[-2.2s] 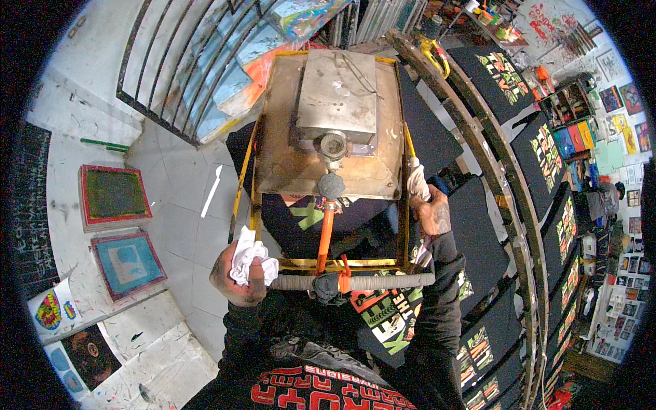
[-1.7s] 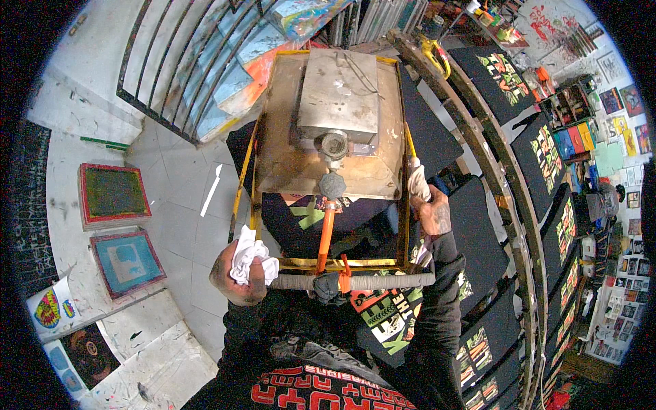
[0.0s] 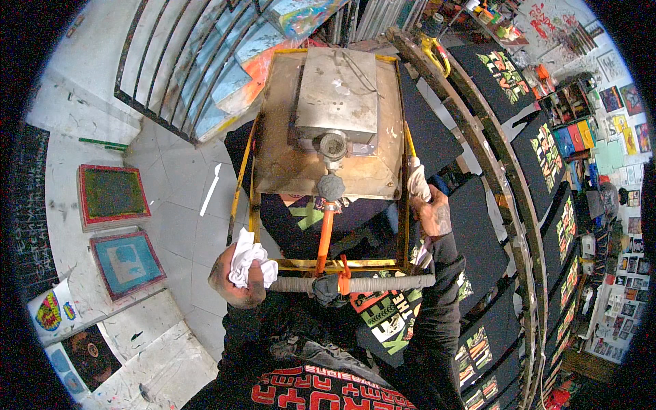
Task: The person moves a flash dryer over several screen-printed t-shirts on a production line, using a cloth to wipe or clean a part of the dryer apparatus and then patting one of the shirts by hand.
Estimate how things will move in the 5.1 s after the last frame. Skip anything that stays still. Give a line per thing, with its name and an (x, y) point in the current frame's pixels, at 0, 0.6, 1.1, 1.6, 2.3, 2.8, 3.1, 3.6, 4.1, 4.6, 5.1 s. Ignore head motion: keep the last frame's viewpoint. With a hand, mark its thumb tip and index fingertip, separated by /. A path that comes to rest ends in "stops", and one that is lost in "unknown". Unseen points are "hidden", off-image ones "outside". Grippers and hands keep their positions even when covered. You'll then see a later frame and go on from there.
yellow-framed metal flash dryer: (331, 143) (332, 143) (331, 143) (331, 143) (334, 142) (334, 149) (323, 160) (326, 196) (306, 224) (293, 234) (301, 215)
crumpled white cloth: (250, 260) (250, 260) (251, 260) (250, 260) (256, 253) (253, 246) (248, 249) (241, 277) (245, 324) (260, 356) (259, 355)
left hand: (253, 261)/(236, 242) (256, 261)/(236, 242) (255, 261)/(236, 242) (255, 260)/(236, 242) (259, 254)/(245, 235) (258, 246)/(245, 225) (253, 250)/(240, 232) (252, 279)/(240, 258) (253, 325)/(239, 308) (265, 355)/(255, 341) (263, 352)/(260, 343)
right hand: (413, 198)/(417, 191) (414, 199)/(415, 192) (413, 198)/(416, 191) (413, 197)/(416, 191) (413, 190)/(414, 188) (416, 194)/(418, 188) (409, 209)/(411, 202) (416, 241)/(418, 235) (401, 268)/(414, 253) (393, 273)/(395, 259) (384, 261)/(391, 242)

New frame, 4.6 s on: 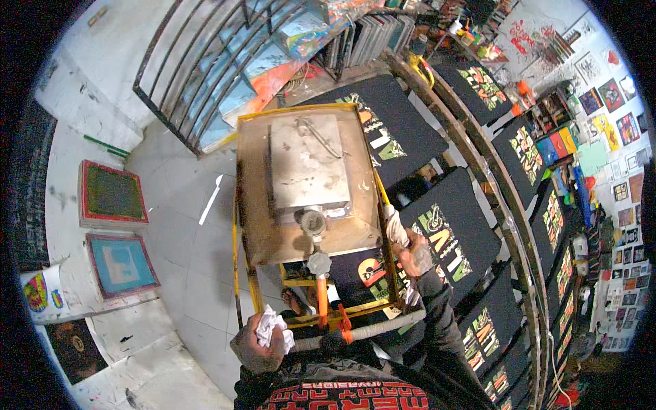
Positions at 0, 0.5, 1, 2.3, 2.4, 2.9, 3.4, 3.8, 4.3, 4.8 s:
yellow-framed metal flash dryer: (312, 205) (317, 195) (315, 184) (281, 194) (286, 191) (290, 192) (289, 192) (290, 192) (295, 189) (301, 185)
crumpled white cloth: (273, 328) (268, 335) (248, 318) (243, 332) (249, 327) (248, 328) (247, 328) (249, 328) (253, 323) (260, 319)
left hand: (279, 325)/(267, 314) (273, 330)/(269, 324) (235, 310)/(238, 303) (226, 320)/(229, 319) (237, 315)/(238, 316) (240, 320)/(233, 313) (246, 322)/(236, 314) (246, 319)/(239, 311) (248, 312)/(241, 304) (258, 311)/(249, 306)
right hand: (399, 246)/(400, 236) (391, 235)/(395, 219) (377, 224)/(386, 214) (375, 161)/(394, 130) (376, 159)/(393, 130) (378, 153)/(392, 130) (378, 154)/(392, 130) (375, 160)/(391, 130) (381, 162)/(389, 131) (386, 144)/(387, 130)

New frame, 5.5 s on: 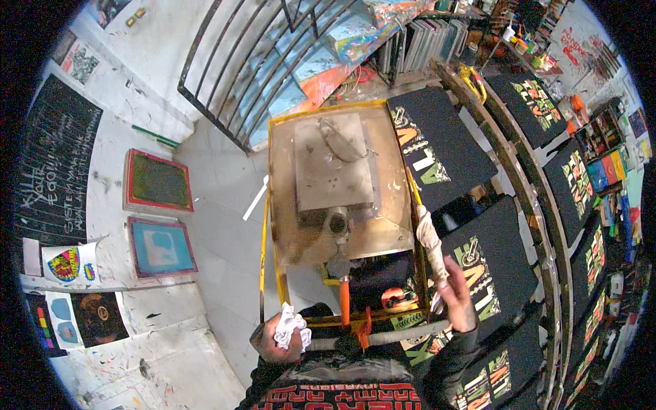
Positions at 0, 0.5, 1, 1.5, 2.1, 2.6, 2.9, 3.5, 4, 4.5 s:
yellow-framed metal flash dryer: (338, 205) (340, 206) (344, 206) (336, 202) (310, 188) (302, 187) (305, 183) (310, 161) (314, 144) (314, 150)
crumpled white cloth: (291, 327) (302, 332) (304, 331) (275, 322) (207, 272) (193, 263) (203, 266) (216, 213) (212, 151) (194, 152)
left hand: (295, 326)/(296, 320) (295, 321)/(306, 331) (298, 332)/(307, 328) (276, 323)/(274, 318) (204, 273)/(199, 254) (189, 264)/(189, 245) (201, 268)/(201, 251) (212, 214)/(215, 198) (202, 151)/(211, 136) (189, 148)/(196, 134)
right hand: (441, 280)/(449, 257) (431, 276)/(445, 256) (432, 278)/(449, 256) (420, 283)/(434, 264) (356, 288)/(372, 269) (334, 293)/(355, 274) (352, 288)/(366, 271) (353, 255)/(366, 247) (319, 220)/(334, 218) (347, 231)/(371, 211)

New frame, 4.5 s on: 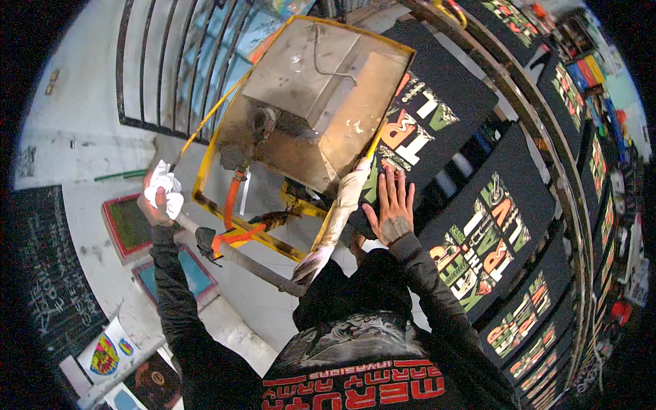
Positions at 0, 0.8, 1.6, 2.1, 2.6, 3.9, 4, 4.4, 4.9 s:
yellow-framed metal flash dryer: (297, 128) (292, 136) (270, 131) (227, 150) (193, 113) outside outside outside outside
crumpled white cloth: (164, 190) (162, 198) (192, 199) (187, 262) (160, 226) (202, 22) (214, 11) outside outside
left hand: (157, 189)/(158, 167) (156, 197)/(157, 179) (195, 200)/(185, 181) (188, 264)/(185, 248) (153, 224)/(156, 214) (201, 20)/(205, 11) (211, 12)/(214, 2) outside outside
right hand: (366, 205)/(385, 175) (372, 225)/(374, 198) (349, 221)/(357, 214) (317, 214)/(330, 206) (270, 143)/(284, 128) (336, 35)/(342, 38) (341, 27)/(348, 30) (369, 11)/(375, 15) (396, 7)/(402, 11)

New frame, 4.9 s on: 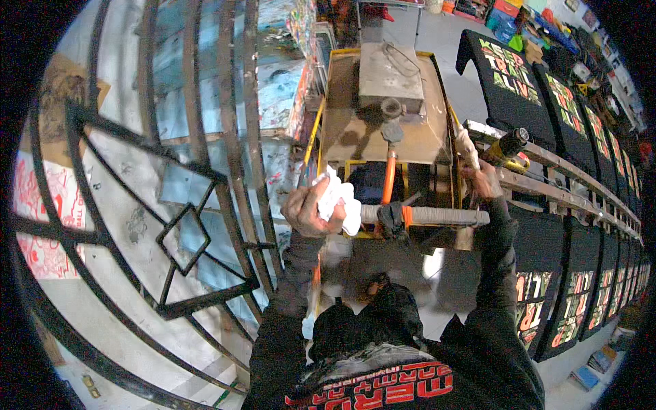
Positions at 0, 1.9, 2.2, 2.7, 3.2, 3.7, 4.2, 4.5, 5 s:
yellow-framed metal flash dryer: (387, 115) (437, 0) (456, 6) (486, 26) (502, 39) (503, 42) (495, 46) stops
crumpled white cloth: (337, 200) outside outside (443, 3) (451, 7) (452, 7) (435, 10) (434, 9) (440, 3)
left hand: (337, 202)/(325, 179) outside outside outside (454, 8)/(458, 7) (453, 7)/(458, 6) (437, 9)/(442, 9) (434, 9)/(439, 9) (446, 1)/(446, 6)
right hand: (464, 168)/(465, 164) (454, 41)/(458, 43) (462, 52)/(467, 55) (478, 71)/(482, 74) (484, 81)/(487, 84) (484, 81)/(488, 88) (466, 75)/(472, 81) stops

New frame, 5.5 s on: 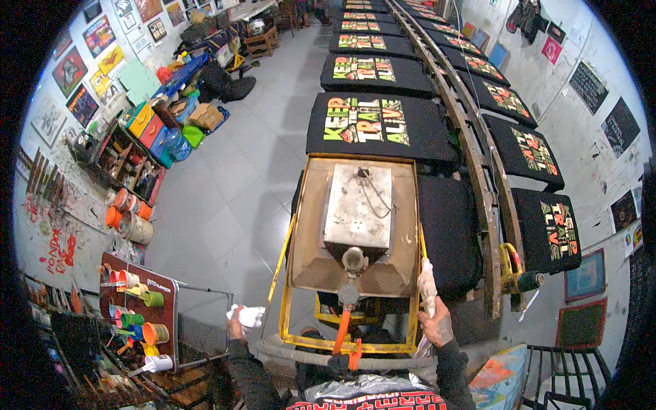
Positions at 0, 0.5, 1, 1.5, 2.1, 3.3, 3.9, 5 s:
yellow-framed metal flash dryer: (355, 241) (367, 243) (366, 244) (370, 243) (369, 244) (365, 245) (364, 245) (362, 239)
crumpled white cloth: (247, 317) hidden hidden hidden hidden hidden hidden (265, 317)
left hand: (246, 301)/(252, 305) (342, 342)/(348, 344) (361, 349)/(366, 351) (366, 350)/(371, 352) (365, 346)/(370, 348) (359, 350)/(360, 351) (356, 353)/(357, 354) (261, 317)/(262, 313)
right hand: (428, 316)/(432, 309) (430, 325)/(435, 314) (434, 321)/(438, 308) (436, 321)/(440, 308) (439, 322)/(441, 313) (430, 324)/(432, 314) (429, 329)/(432, 314) (421, 309)/(425, 301)

